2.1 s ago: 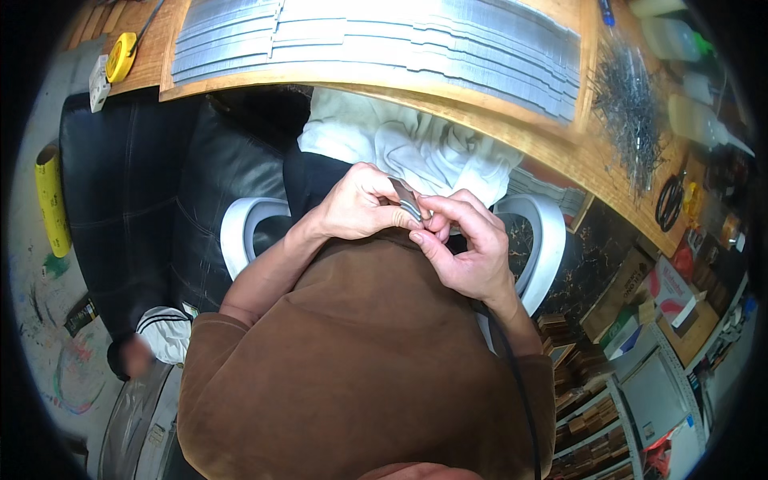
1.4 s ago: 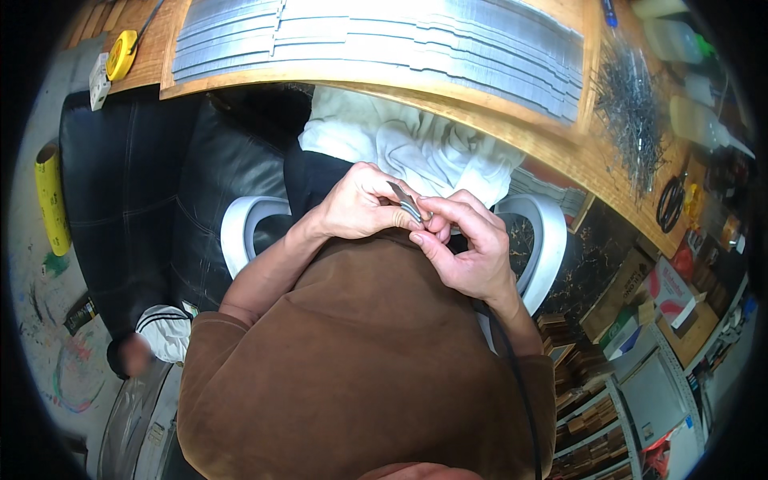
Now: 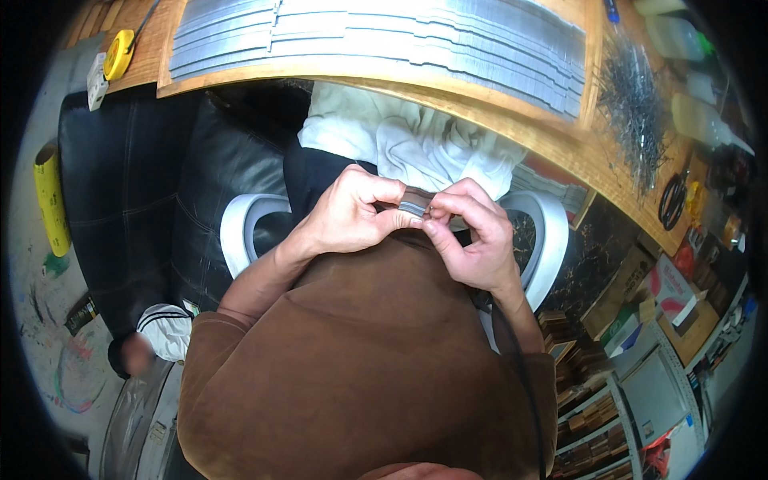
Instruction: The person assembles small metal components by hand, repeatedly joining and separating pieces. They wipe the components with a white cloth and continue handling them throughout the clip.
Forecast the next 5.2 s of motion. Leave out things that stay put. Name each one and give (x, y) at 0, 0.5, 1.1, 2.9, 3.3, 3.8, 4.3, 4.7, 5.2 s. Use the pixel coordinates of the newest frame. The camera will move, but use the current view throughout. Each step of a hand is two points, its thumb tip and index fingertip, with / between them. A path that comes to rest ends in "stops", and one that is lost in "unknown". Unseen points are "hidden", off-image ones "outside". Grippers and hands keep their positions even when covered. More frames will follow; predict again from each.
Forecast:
bundle of thin metal needles: (415, 203) (416, 187) (420, 162) (415, 190) (418, 193) (416, 197) (411, 189) (412, 187) (408, 169)
left hand: (417, 219)/(422, 212) (423, 215)/(424, 207) (431, 188)/(439, 176) (422, 214)/(429, 198) (420, 216)/(426, 200) (420, 217)/(422, 202) (417, 221)/(428, 201) (418, 218)/(426, 202) (416, 174)/(417, 187)
right hand: (425, 221)/(426, 196) (427, 170)/(420, 164) (431, 136)/(423, 157) (434, 195)/(422, 174) (437, 195)/(427, 177) (431, 203)/(427, 181) (425, 190)/(424, 169) (424, 189)/(423, 168) (418, 199)/(418, 163)

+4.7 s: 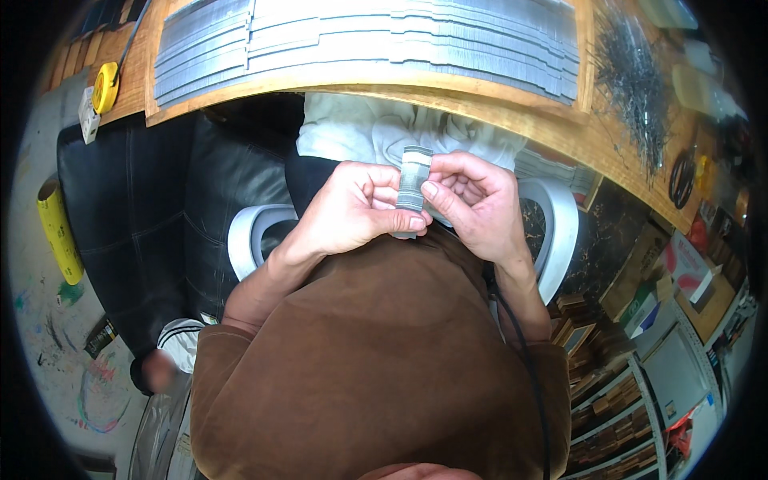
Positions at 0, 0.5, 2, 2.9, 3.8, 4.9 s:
bundle of thin metal needles: (412, 187) (407, 169) (424, 162) (469, 131) (437, 201) (407, 183)
left hand: (421, 218)/(428, 201) (415, 174)/(418, 186) (434, 190)/(442, 165) (466, 128)/(492, 117) (463, 193)/(467, 192) (414, 188)/(418, 179)
right hand: (425, 188)/(421, 167) (420, 198)/(417, 161) (431, 135)/(420, 132) (476, 133)/(483, 100) (447, 159)/(443, 155) (402, 191)/(401, 169)

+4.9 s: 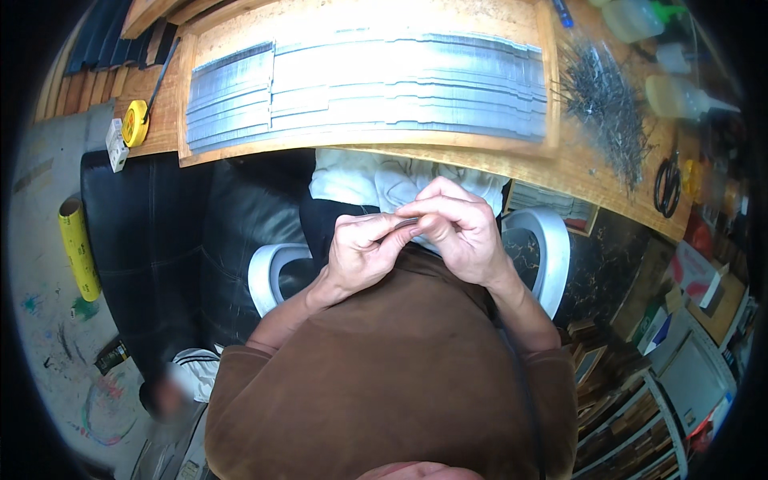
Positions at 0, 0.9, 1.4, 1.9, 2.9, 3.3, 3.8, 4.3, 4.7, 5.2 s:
bundle of thin metal needles: (407, 222) (398, 231) (397, 232) (398, 231) (401, 228) (402, 228) (404, 227) (406, 226) (405, 224) (431, 219)
left hand: (413, 227)/(416, 219) (413, 234)/(418, 231) (418, 234)/(419, 230) (416, 233)/(416, 232) (418, 237)/(421, 224) (419, 237)/(422, 224) (420, 235)/(423, 222) (421, 235)/(424, 222) (420, 233)/(423, 219) (434, 221)/(453, 204)
right hand: (402, 229)/(400, 211) (400, 236)/(404, 221) (400, 237)/(403, 222) (402, 233)/(404, 220) (408, 235)/(412, 222) (409, 234)/(414, 224) (412, 232)/(419, 223) (416, 231)/(422, 222) (440, 220)/(446, 218) (473, 223)/(473, 212)

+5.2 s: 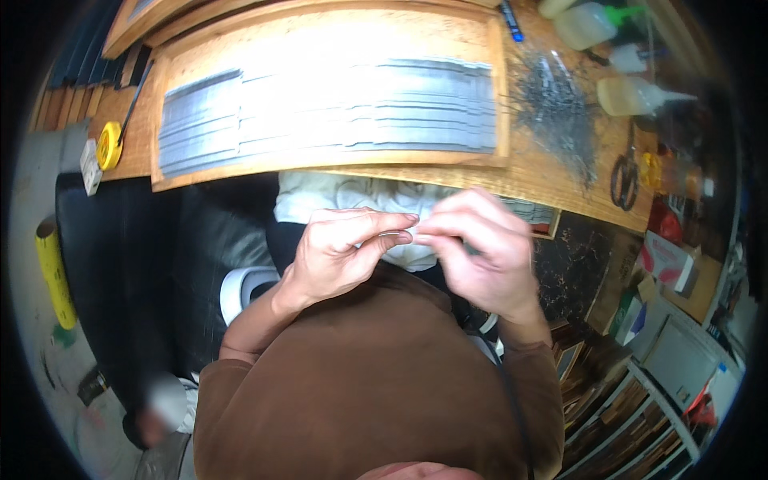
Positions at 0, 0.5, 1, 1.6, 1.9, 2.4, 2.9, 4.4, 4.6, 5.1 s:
bundle of thin metal needles: (391, 233) (408, 193) (373, 244) (371, 247) (371, 247) (373, 244) (373, 245) (372, 241) (367, 237) (389, 210)
left hand: (395, 234)/(411, 217) (408, 196)/(431, 183) (384, 247)/(388, 237) (387, 251)/(385, 248) (388, 252)/(385, 252) (388, 251)/(391, 243) (389, 252)/(393, 240) (388, 248)/(392, 234) (379, 238)/(387, 223) (390, 205)/(416, 187)
right hand: (430, 233)/(429, 223) (411, 203)/(412, 184) (376, 245)/(375, 233) (374, 250)/(375, 236) (374, 252)/(375, 237) (375, 250)/(376, 235) (378, 250)/(380, 238) (380, 240)/(385, 234) (416, 228)/(423, 226) (420, 209)/(421, 203)

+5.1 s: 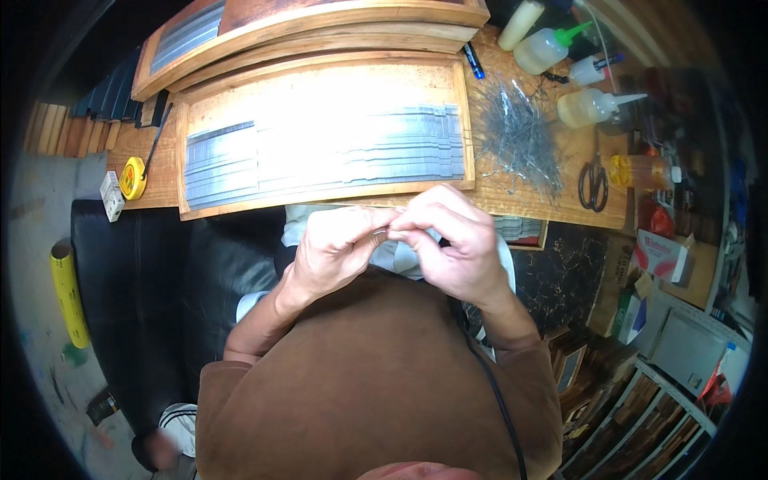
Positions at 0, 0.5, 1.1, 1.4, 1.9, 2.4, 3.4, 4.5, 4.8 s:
bundle of thin metal needles: (380, 232) (373, 220) (348, 251) stops
left hand: (381, 228)/(400, 212) (374, 218)/(384, 215) (355, 248)/(363, 237) (357, 249)/(357, 248) (357, 251)/(360, 248) (362, 250)/(366, 238) (356, 257)/(358, 243) stops
right hand: (404, 228)/(403, 224) (377, 226)/(372, 209) (353, 255)/(346, 243) (353, 252)/(346, 240) (348, 256)/(344, 241) (353, 251)/(351, 239) (355, 256)/(352, 245) stops

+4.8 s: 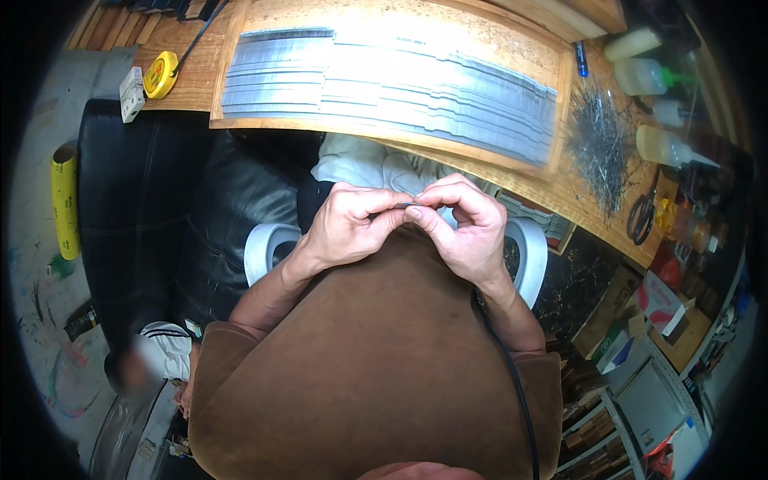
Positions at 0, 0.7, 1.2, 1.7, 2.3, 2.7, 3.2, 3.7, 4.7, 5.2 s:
right hand: (411, 210)/(418, 200) (409, 214)/(417, 205) (411, 213)/(420, 208) (461, 205)/(468, 202) (412, 217)/(418, 206) (410, 216)/(421, 211) (409, 219)/(419, 213) (411, 217)/(421, 213) stops

